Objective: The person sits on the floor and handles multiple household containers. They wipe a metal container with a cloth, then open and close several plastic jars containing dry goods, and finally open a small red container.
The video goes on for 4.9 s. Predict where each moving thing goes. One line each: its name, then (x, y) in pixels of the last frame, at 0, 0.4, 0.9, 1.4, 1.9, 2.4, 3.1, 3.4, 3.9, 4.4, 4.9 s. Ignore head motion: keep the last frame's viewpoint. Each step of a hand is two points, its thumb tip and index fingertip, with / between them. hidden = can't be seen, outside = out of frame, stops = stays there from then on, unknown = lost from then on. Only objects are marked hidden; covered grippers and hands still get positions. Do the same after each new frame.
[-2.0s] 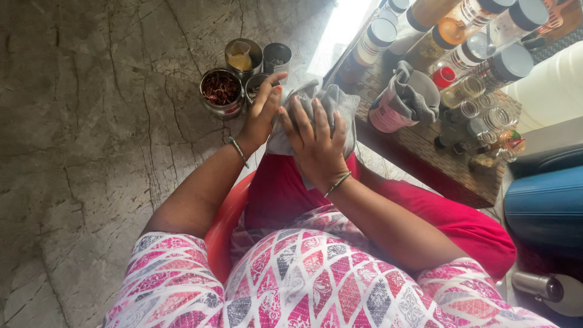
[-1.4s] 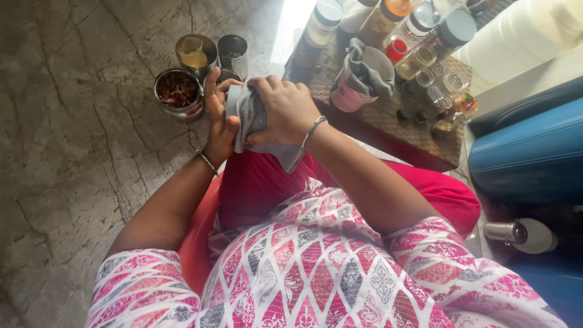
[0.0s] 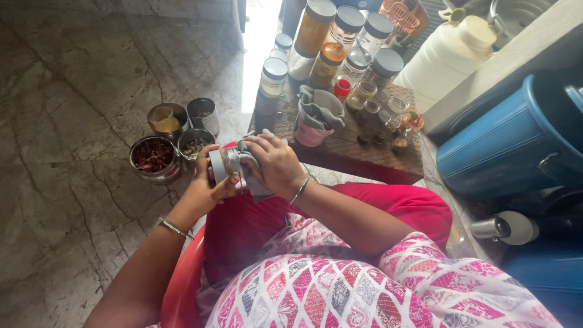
light grey cloth: (253, 169) (241, 173) (240, 174) (261, 169) (294, 120) (232, 178) (251, 162) (257, 175) (249, 179) (238, 178) (205, 168)
grey-lidded jar of yellow lentils: (235, 169) (231, 175) (229, 171) (226, 168) (244, 166) hidden hidden hidden hidden hidden (239, 183)
left hand: (235, 180)/(213, 146) (235, 210)/(222, 161) (230, 192)/(210, 151) (238, 208)/(200, 132) (261, 198)/(202, 124) (268, 199)/(240, 148) (262, 175)/(205, 119) (275, 183)/(252, 134) (263, 171)/(226, 127) (242, 175)/(237, 160) (215, 162)/(194, 150)
right hand: (246, 162)/(246, 143) (246, 181)/(244, 144) (240, 180)/(246, 153) (259, 164)/(245, 146) (321, 106)/(280, 95) (225, 176)/(205, 144) (246, 206)/(232, 149) (239, 190)/(236, 130) (221, 184)/(221, 124) (261, 154)/(260, 113) (245, 195)/(268, 133)

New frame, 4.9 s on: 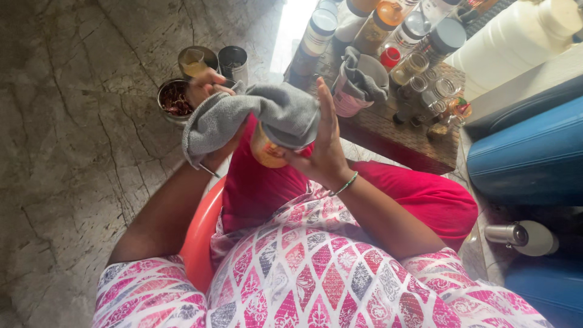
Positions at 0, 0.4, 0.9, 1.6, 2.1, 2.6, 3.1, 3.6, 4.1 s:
light grey cloth: (244, 114) (178, 164) (250, 132) (271, 130) (255, 112) (242, 140) (266, 134) (258, 129) (246, 138)
grey-lidded jar of yellow lentils: (277, 138) (288, 128) (284, 123) (290, 121) (277, 137) (283, 128) (295, 125) (290, 128) (281, 131)
left hand: (256, 109)/(236, 90) (211, 129)/(197, 139) (238, 98)/(244, 96) (263, 125)/(259, 100) (288, 101)/(301, 84) (267, 132)/(270, 109) (294, 163)/(269, 103) (293, 156)/(294, 106) (268, 170)/(270, 119)
right hand: (279, 152)/(325, 88) (302, 137)/(318, 71) (290, 144)/(298, 79) (287, 151)/(288, 87) (264, 175)/(262, 115) (270, 158)/(276, 104) (282, 154)/(306, 92) (292, 166)/(309, 97) (310, 168)/(310, 106)

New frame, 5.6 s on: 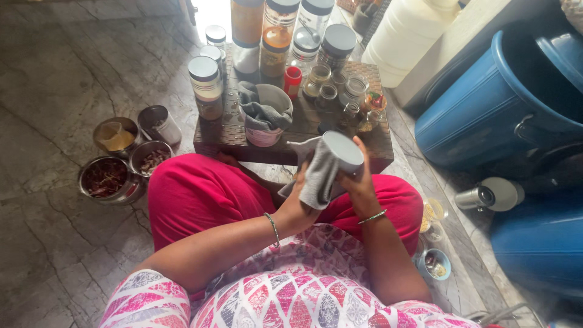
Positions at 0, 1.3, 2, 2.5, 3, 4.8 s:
light grey cloth: (315, 173) (318, 157) (316, 159) (337, 188) (331, 212) (331, 212)
grey-lidded jar of yellow lentils: (335, 162) (358, 34) hidden hidden hidden hidden
left hand: (325, 196)/(325, 169) (331, 173)/(334, 168) (325, 180)/(330, 172) (308, 174)/(309, 167) (348, 176)/(359, 166) (430, 156)/(425, 163)
right hand: (335, 175)/(356, 139) (357, 32)/(390, 8) (318, 175)/(317, 135) (356, 190)/(343, 170) (432, 176)/(431, 169) (458, 190)/(457, 180)

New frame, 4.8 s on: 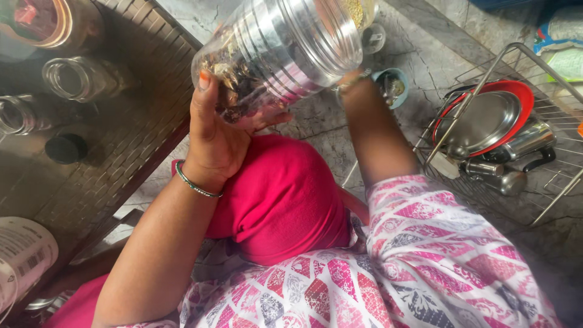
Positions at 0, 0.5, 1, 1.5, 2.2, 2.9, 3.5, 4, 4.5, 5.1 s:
clear plastic jar of dark whole spices: (273, 56) (281, 64) (189, 118) (93, 292) outside outside outside outside stops
round grey jar lid: hidden hidden (288, 68) outside outside outside outside outside stops
dark grey washcloth: outside outside outside outside outside outside outside (11, 194) outside outside
left hand: (208, 76)/(233, 37) (206, 94)/(251, 64) (140, 140)/(193, 104) (154, 250)/(98, 196) (81, 296)/(139, 244) (141, 225)/(182, 193) (184, 249)/(116, 231) (180, 246)/(117, 233) (181, 249)/(129, 232) (182, 250)/(126, 235)
right hand: (320, 12)/outside (270, 90)/(272, 48) (307, 97)/(290, 9) (167, 227)/(105, 146) outside (133, 225)/(114, 198) outside (72, 163)/(71, 160) outside (72, 167)/(69, 161)

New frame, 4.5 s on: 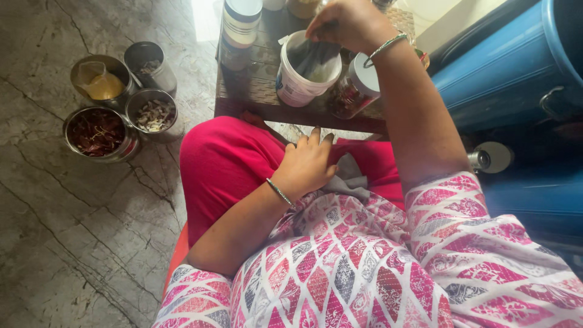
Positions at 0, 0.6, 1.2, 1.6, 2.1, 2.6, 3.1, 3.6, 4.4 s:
dark grey washcloth: (316, 55) (312, 64) (308, 72) (312, 62) (318, 48) (329, 38) (306, 56) (307, 46) (312, 59)
left hand: (334, 170)/(329, 134) (337, 171)/(325, 133) (308, 120)/(288, 85) (314, 125)/(296, 90) (294, 98)/(302, 84) (285, 100)/(289, 90) (286, 103)/(289, 93) (292, 108)/(297, 97) (296, 109)/(302, 98)
right hand: (316, 39)/(310, 34) (309, 85)/(303, 80) (307, 63)/(296, 58) (307, 89)/(300, 78) (307, 68)/(312, 40) (321, 52)/(311, 21) (300, 65)/(297, 57) (302, 58)/(299, 43) (302, 35)/(300, 39)

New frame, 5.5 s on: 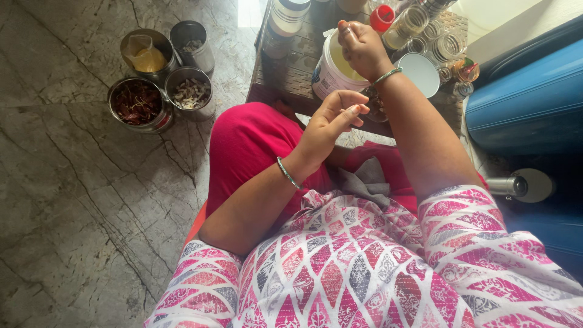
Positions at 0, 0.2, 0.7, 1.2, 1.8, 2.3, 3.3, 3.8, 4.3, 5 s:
clear plastic jar of dark whole spices: (396, 91) (396, 91) (396, 91) (405, 115) (412, 130) (411, 133) (413, 137) (409, 135) (408, 131) (418, 126)
round grey jar lid: (417, 76) (417, 76) (417, 76) (414, 105) (417, 124) (418, 127) (421, 130) (412, 130) (413, 125) (429, 121)
dark grey washcloth: hidden hidden (405, 50) (401, 120) (413, 108) (424, 124) (392, 151) (411, 113) (421, 99) (386, 99)
left hand: (354, 112)/(362, 103) (353, 124)/(364, 110) (364, 141)/(366, 121) (405, 137)/(388, 77) (404, 155)/(408, 95) (398, 155)/(412, 95) (392, 148)/(410, 101) (398, 153)/(409, 97) (397, 150)/(406, 97) (402, 147)/(403, 95)
right hand: (341, 25)/(344, 46) (332, 30)/(339, 51) (385, 62)/(401, 34) (402, 123)/(411, 90) (407, 109)/(421, 100) (424, 130)/(428, 116) (393, 160)/(395, 149) (411, 117)/(420, 108) (421, 100)/(429, 95) (387, 107)/(397, 94)

